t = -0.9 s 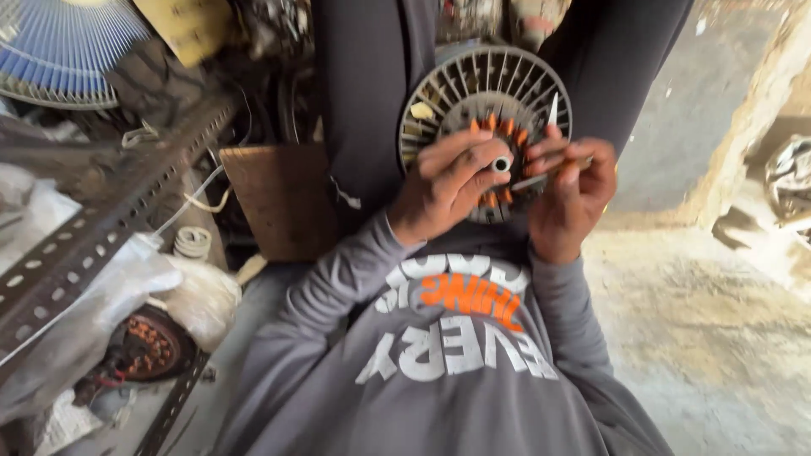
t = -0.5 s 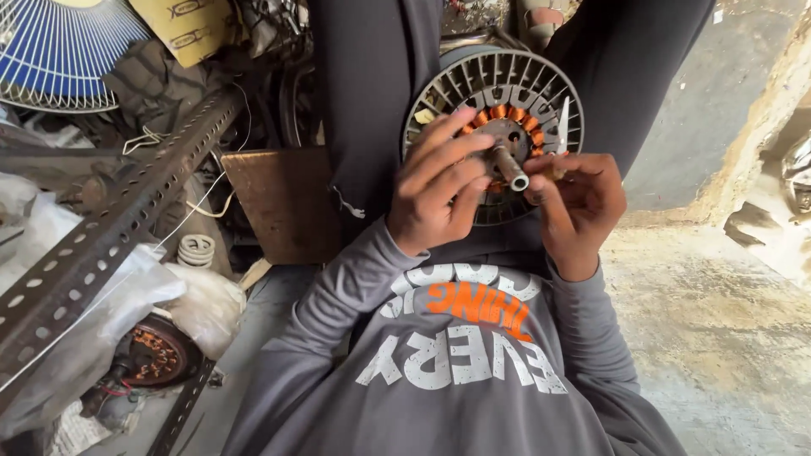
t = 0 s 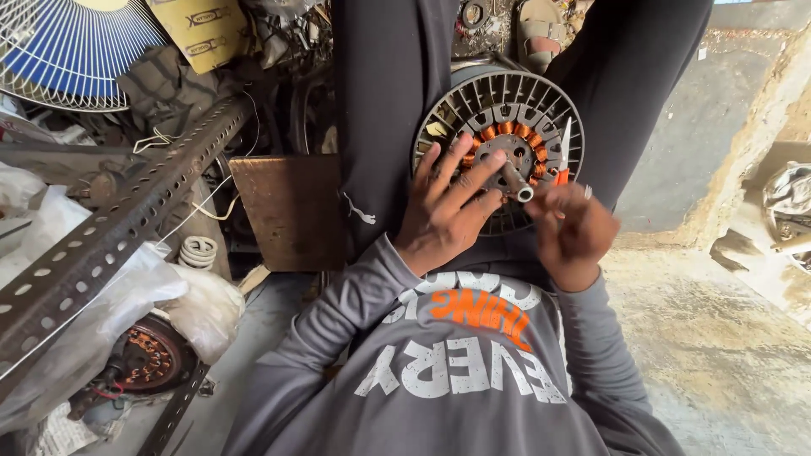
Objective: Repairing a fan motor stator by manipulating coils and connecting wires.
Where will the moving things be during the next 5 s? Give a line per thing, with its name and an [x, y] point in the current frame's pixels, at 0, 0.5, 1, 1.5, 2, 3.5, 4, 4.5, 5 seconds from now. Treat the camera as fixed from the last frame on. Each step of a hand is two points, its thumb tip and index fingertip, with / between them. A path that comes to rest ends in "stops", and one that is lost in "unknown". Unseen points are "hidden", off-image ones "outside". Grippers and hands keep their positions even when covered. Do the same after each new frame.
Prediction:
fan motor stator with copper coils and shaft: [504, 165] [499, 164] [501, 164] [498, 157] [498, 154] [503, 150] [506, 156] [509, 149] [510, 150]
left hand: [495, 203]/[491, 197] [486, 207]/[492, 196] [491, 206]/[491, 200] [484, 194]/[490, 189] [489, 191]/[491, 187] [493, 193]/[488, 187] [487, 186]/[486, 177] [490, 159]/[482, 161] [493, 165]/[487, 159]
right hand: [534, 196]/[552, 201] [520, 203]/[533, 210] [520, 170]/[532, 156] [511, 195]/[527, 201] [552, 197]/[577, 198] [536, 194]/[536, 193] [535, 198]/[534, 201] [586, 174]/[595, 165] [540, 207]/[559, 212]

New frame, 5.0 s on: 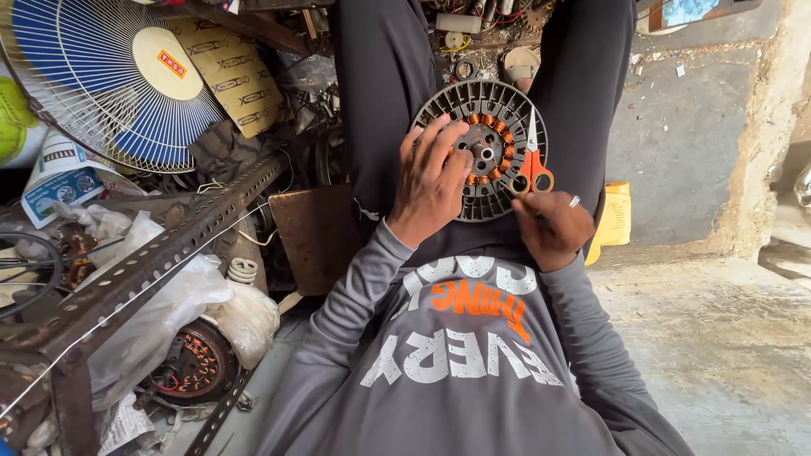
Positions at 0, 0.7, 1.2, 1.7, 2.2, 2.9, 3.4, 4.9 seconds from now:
fan motor stator with copper coils and shaft: [479, 149] [479, 152] [482, 157] [476, 160] [476, 168] [470, 169] [476, 183] [485, 154]
left hand: [467, 163]/[462, 160] [488, 182]/[486, 174] [491, 180]/[492, 176] [482, 190]/[471, 172] [483, 194]/[478, 191] [478, 197]/[475, 197] [476, 182]/[477, 176] [453, 138]/[456, 114]
right hand: [516, 197]/[530, 197] [541, 144]/[549, 151] [506, 159]/[512, 154] [500, 166]/[510, 159] [508, 172]/[511, 170] [489, 190]/[520, 202] [508, 180]/[534, 203] [544, 140]/[553, 122]

